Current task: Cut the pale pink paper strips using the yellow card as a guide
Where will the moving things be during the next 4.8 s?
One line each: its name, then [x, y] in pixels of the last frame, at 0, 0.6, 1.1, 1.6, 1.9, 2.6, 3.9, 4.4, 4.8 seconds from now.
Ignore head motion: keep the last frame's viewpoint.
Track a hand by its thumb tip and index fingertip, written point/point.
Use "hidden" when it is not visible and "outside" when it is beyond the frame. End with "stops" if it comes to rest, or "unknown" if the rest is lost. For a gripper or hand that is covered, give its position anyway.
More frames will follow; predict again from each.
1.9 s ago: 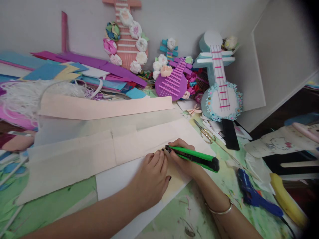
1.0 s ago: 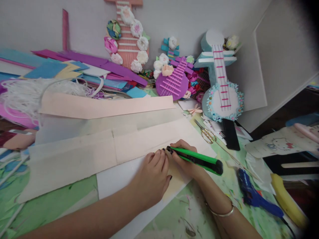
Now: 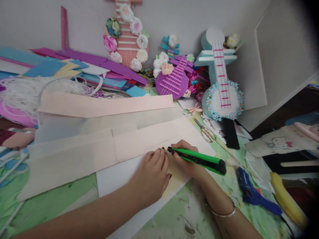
green and black utility knife: [197, 158] [197, 159] [199, 158] [199, 160] [199, 160] [200, 162] [201, 169] [202, 174] [202, 174]
right hand: [175, 152]/[173, 150] [175, 153]/[174, 151] [176, 154]/[174, 150] [176, 154]/[175, 152] [176, 154]/[175, 153] [177, 156]/[175, 153] [177, 160]/[176, 157] [178, 162]/[177, 160] [179, 162]/[177, 160]

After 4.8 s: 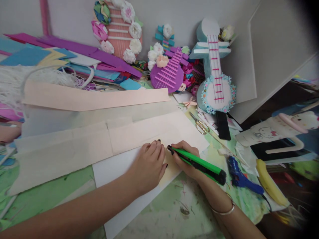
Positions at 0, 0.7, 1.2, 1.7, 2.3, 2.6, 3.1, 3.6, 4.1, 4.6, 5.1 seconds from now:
green and black utility knife: [196, 162] [198, 163] [200, 164] [200, 165] [200, 166] [201, 166] [202, 168] [204, 168] [204, 168] [202, 167] [201, 165]
right hand: [175, 152]/[173, 150] [176, 154]/[174, 151] [177, 154]/[175, 152] [176, 155]/[175, 153] [177, 156]/[176, 154] [177, 156]/[175, 155] [178, 157]/[177, 156] [179, 156]/[178, 155] [178, 157]/[178, 155] stops

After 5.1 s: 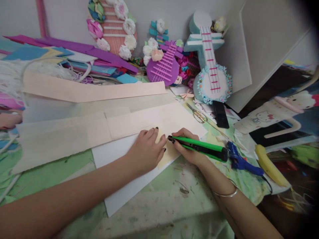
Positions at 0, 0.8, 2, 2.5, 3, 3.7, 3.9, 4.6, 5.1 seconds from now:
green and black utility knife: [198, 146] [197, 146] [201, 147] [202, 150] [202, 156] [206, 157] [207, 159] [203, 156] [200, 157]
left hand: [163, 147]/[164, 137] [163, 148]/[164, 137] [163, 148]/[164, 137] [163, 148]/[164, 137] [166, 149]/[164, 137] [168, 153]/[165, 137] stops
right hand: [175, 142]/[174, 138] [175, 143]/[176, 139] [177, 144]/[177, 142] [178, 145]/[178, 143] [178, 148]/[177, 145] [188, 151]/[184, 139] [187, 153]/[186, 140] [187, 151]/[183, 143] [186, 150]/[182, 143]

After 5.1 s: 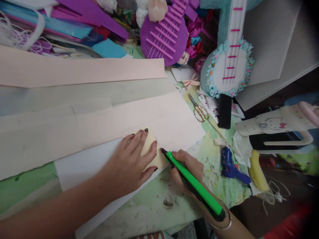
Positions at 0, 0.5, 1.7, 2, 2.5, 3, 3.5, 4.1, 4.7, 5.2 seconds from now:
green and black utility knife: [192, 181] [193, 183] [198, 189] [200, 193] [201, 194] [201, 197] [203, 199] [206, 203] [210, 206] [228, 161]
right hand: [177, 166]/[173, 160] [177, 167]/[174, 161] [180, 172]/[177, 166] [180, 172]/[178, 167] [180, 173]/[177, 169] [181, 175]/[178, 171] [184, 175]/[180, 173] [187, 179]/[183, 174] [184, 181]/[181, 175] [203, 150]/[203, 142]

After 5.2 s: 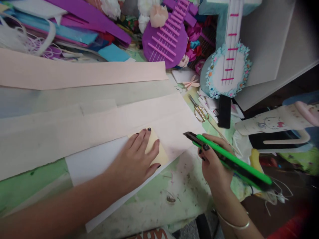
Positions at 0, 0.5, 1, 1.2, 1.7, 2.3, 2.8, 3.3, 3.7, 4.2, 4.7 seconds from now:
green and black utility knife: [227, 157] [170, 116] [158, 120] stops
right hand: [204, 148]/[203, 140] [150, 118]/[147, 116] [140, 125]/[148, 125] [140, 126]/[148, 126] stops

